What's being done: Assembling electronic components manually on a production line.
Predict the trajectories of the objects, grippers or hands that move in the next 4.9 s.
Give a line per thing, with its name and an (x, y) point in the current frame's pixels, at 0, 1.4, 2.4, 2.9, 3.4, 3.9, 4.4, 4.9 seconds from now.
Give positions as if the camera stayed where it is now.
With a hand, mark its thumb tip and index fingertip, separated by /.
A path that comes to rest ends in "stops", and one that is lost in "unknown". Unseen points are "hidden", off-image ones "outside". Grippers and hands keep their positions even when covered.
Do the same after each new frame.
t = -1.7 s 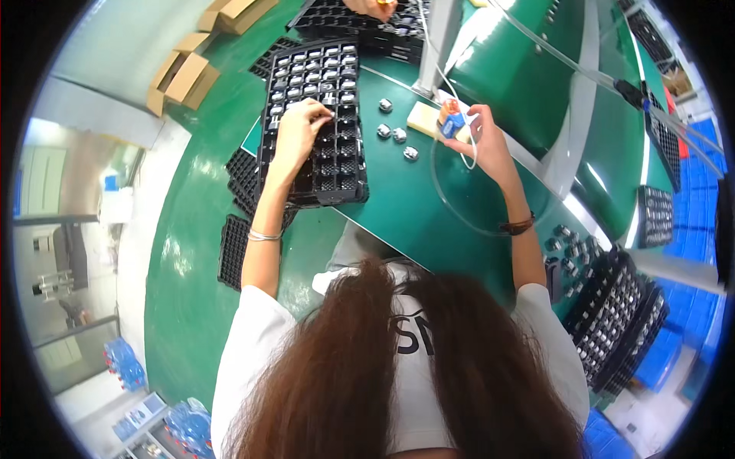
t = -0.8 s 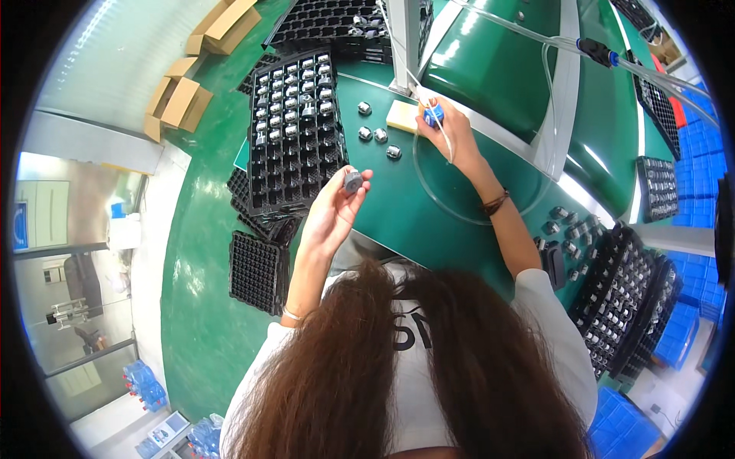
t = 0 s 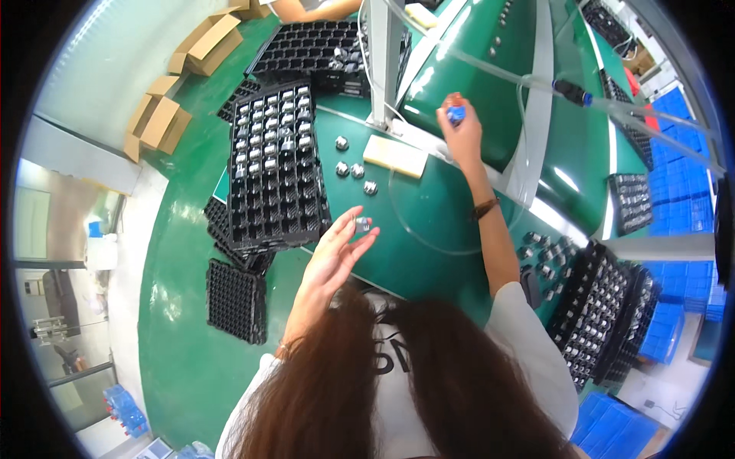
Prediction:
blue and orange corded test tool: (455, 110) (416, 179) (409, 145) stops
small grey and silver plug component: (363, 224) (389, 191) hidden hidden hidden hidden hidden hidden
small grey and silver plug component: hidden hidden (272, 164) (269, 161) (291, 189) (351, 209) (364, 216) (363, 219)
left hand: (350, 222)/(360, 210) (380, 195)/(386, 182) (276, 164)/(272, 155) (266, 161)/(262, 158) (277, 185)/(291, 183) (337, 207)/(350, 202) (351, 212)/(364, 202) (350, 214)/(362, 207)
right hand: (440, 111)/(454, 106) (406, 178)/(399, 166) (396, 149)/(405, 145) (419, 177)/(435, 157) (391, 158)/(405, 142) (392, 156)/(405, 144) (391, 160)/(401, 146) (395, 153)/(403, 142)

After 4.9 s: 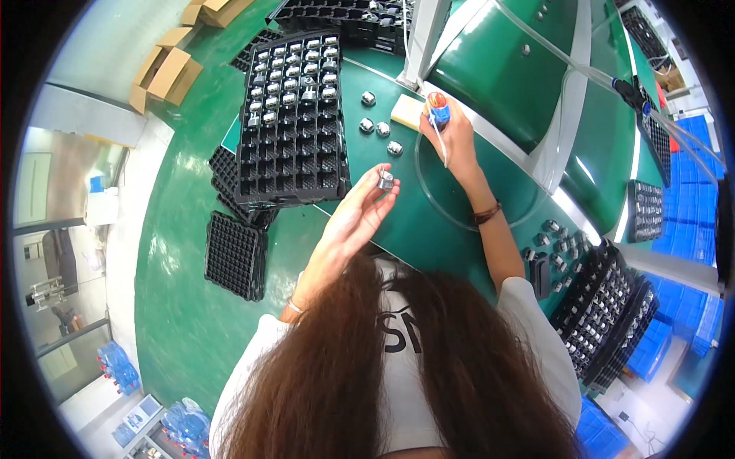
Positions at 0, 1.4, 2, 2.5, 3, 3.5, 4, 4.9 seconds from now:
blue and orange corded test tool: (439, 110) (470, 122) (461, 127) (454, 145) (442, 152) (429, 138) (441, 111) (437, 110)
small grey and silver plug component: (386, 180) (396, 192) (381, 179) (398, 161) (407, 159) (404, 144) hidden hidden
left hand: (373, 174)/(386, 167) (413, 193)/(408, 179) (383, 180)/(372, 150) (391, 157)/(409, 145) (409, 165)/(410, 141) (377, 159)/(361, 128) (272, 124)/(272, 112) (266, 119)/(265, 107)
right hand: (426, 115)/(436, 105) (462, 125)/(456, 108) (453, 118)/(446, 107) (450, 137)/(439, 127) (435, 150)/(427, 132) (423, 135)/(425, 124) (421, 116)/(440, 103) (423, 118)/(437, 112)

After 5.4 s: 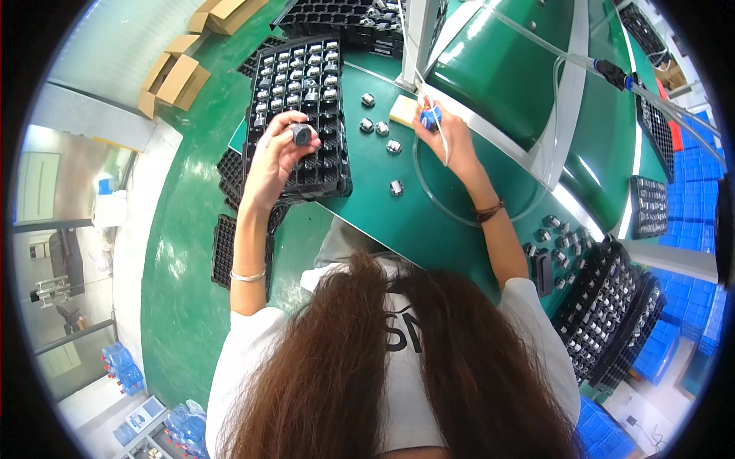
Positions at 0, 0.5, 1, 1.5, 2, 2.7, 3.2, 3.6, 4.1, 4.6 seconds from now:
blue and orange corded test tool: (430, 115) (438, 109) (420, 145) (465, 122) (433, 133) (429, 140) (430, 141) (441, 124) (438, 108) (435, 111)
small grey and silver plug component: hidden hidden (394, 162) (395, 164) (407, 154) (397, 152) (396, 152) (412, 135) hidden hidden
small grey and silver plug component: (302, 135) (343, 180) (375, 174) (386, 175) (382, 173) (375, 169) (377, 167) (366, 161) (368, 179) (372, 184)
left hand: (295, 129)/(305, 120) (340, 152)/(352, 168) (403, 166)/(399, 159) (405, 168)/(400, 161) (397, 150)/(414, 145) (403, 156)/(401, 134) (407, 158)/(403, 135) (380, 141)/(388, 129) (359, 151)/(381, 146) (365, 157)/(386, 153)
right hand: (419, 119)/(430, 107) (425, 114)/(434, 97) (414, 145)/(405, 133) (453, 121)/(443, 109) (426, 129)/(416, 126) (422, 141)/(411, 132) (421, 144)/(410, 135) (431, 126)/(424, 120) (423, 112)/(435, 105) (420, 114)/(435, 111)

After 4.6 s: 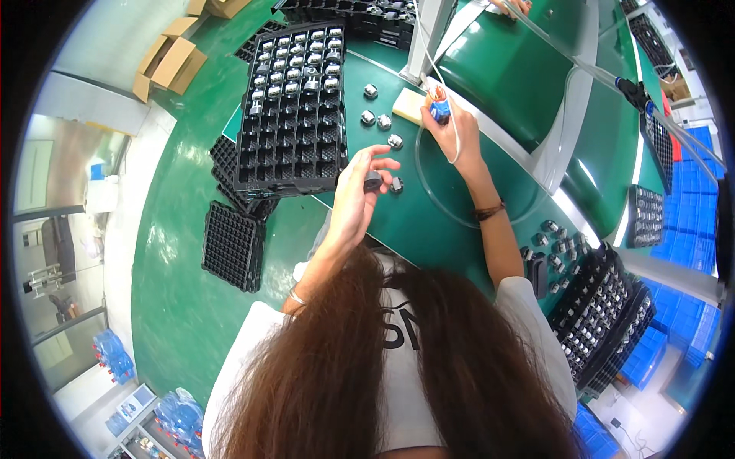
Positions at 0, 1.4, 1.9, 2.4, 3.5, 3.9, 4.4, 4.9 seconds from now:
blue and orange corded test tool: (439, 107) (453, 145) (540, 361) (546, 207) (426, 136) (446, 111) (440, 108) (438, 110)
small grey and silver plug component: (371, 181) (393, 167) (389, 157) (384, 145) (396, 146) hidden hidden hidden
small grey and silver plug component: (257, 95) (257, 95) (257, 95) (257, 95) (257, 95) (251, 108) stops
left hand: (366, 153)/(387, 149) (414, 168)/(409, 156) (405, 167)/(397, 141) (396, 157)/(366, 119) (394, 153)/(389, 124) (268, 112)/(264, 97) (254, 121)/(257, 98) (251, 115)/(253, 97)
right hand: (424, 109)/(438, 107) (458, 144)/(435, 111) (577, 387)/(596, 404) (546, 235)/(499, 201) (419, 134)/(410, 119) (431, 112)/(441, 101) (420, 117)/(445, 95) (424, 114)/(439, 101)

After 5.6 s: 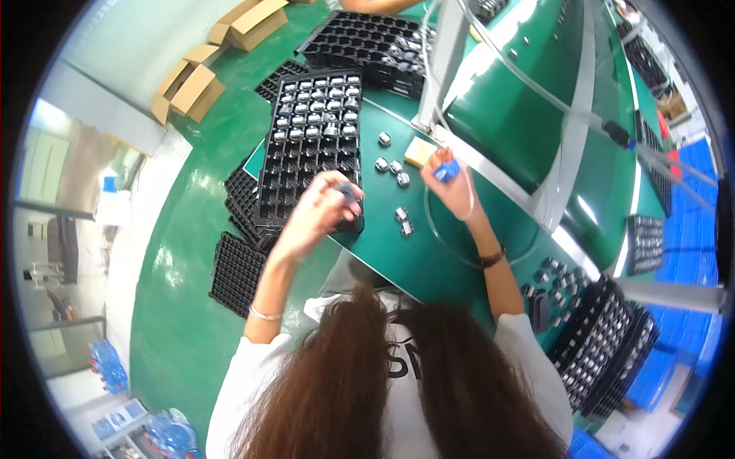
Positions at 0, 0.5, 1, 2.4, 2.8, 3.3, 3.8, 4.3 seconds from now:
blue and orange corded test tool: (446, 169) (420, 199) (421, 196) (455, 204) (426, 192) (425, 195) (432, 188) (428, 174)
small grey and silver plug component: (346, 193) (384, 230) (372, 224) (371, 241) (391, 202) (389, 201) (392, 192) (378, 192)
left hand: (340, 193)/(346, 183) (382, 227)/(392, 214) (383, 222)/(389, 200) (380, 217)/(392, 207) (401, 201)/(403, 193) (406, 204)/(413, 190) (413, 199)/(417, 183) (392, 196)/(399, 179)
right hand: (423, 173)/(428, 165) (407, 208)/(411, 194) (409, 203)/(413, 190) (446, 205)/(442, 199) (420, 187)/(414, 185) (416, 191)/(412, 189) (420, 184)/(417, 184) (416, 175)/(411, 167)

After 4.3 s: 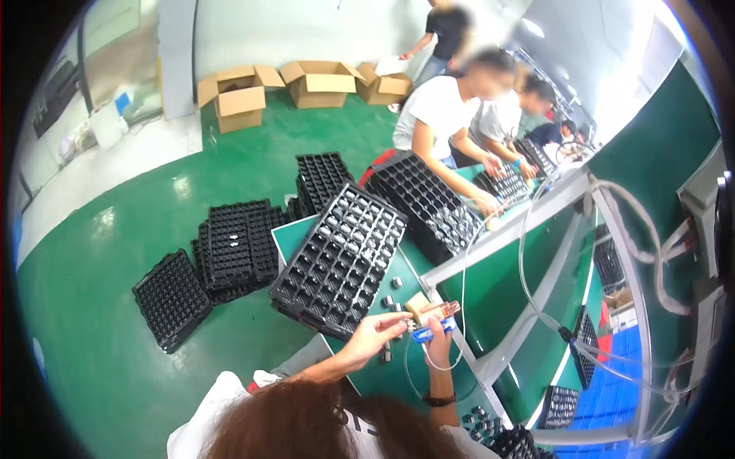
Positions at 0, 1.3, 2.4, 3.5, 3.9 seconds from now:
blue and orange corded test tool: (434, 322) (431, 360) (486, 313) (529, 368) (518, 358)
small grey and silver plug component: (409, 324) (357, 335) (464, 305) (488, 257) hidden
left hand: (405, 328)/(411, 317) (353, 332)/(361, 326) (461, 304)/(466, 297) (484, 270)/(488, 248) (464, 270)/(421, 218)
right hand: (426, 320)/(424, 313) (437, 347)/(420, 347) (493, 304)/(492, 294) (545, 377)/(538, 376) (539, 363)/(559, 350)

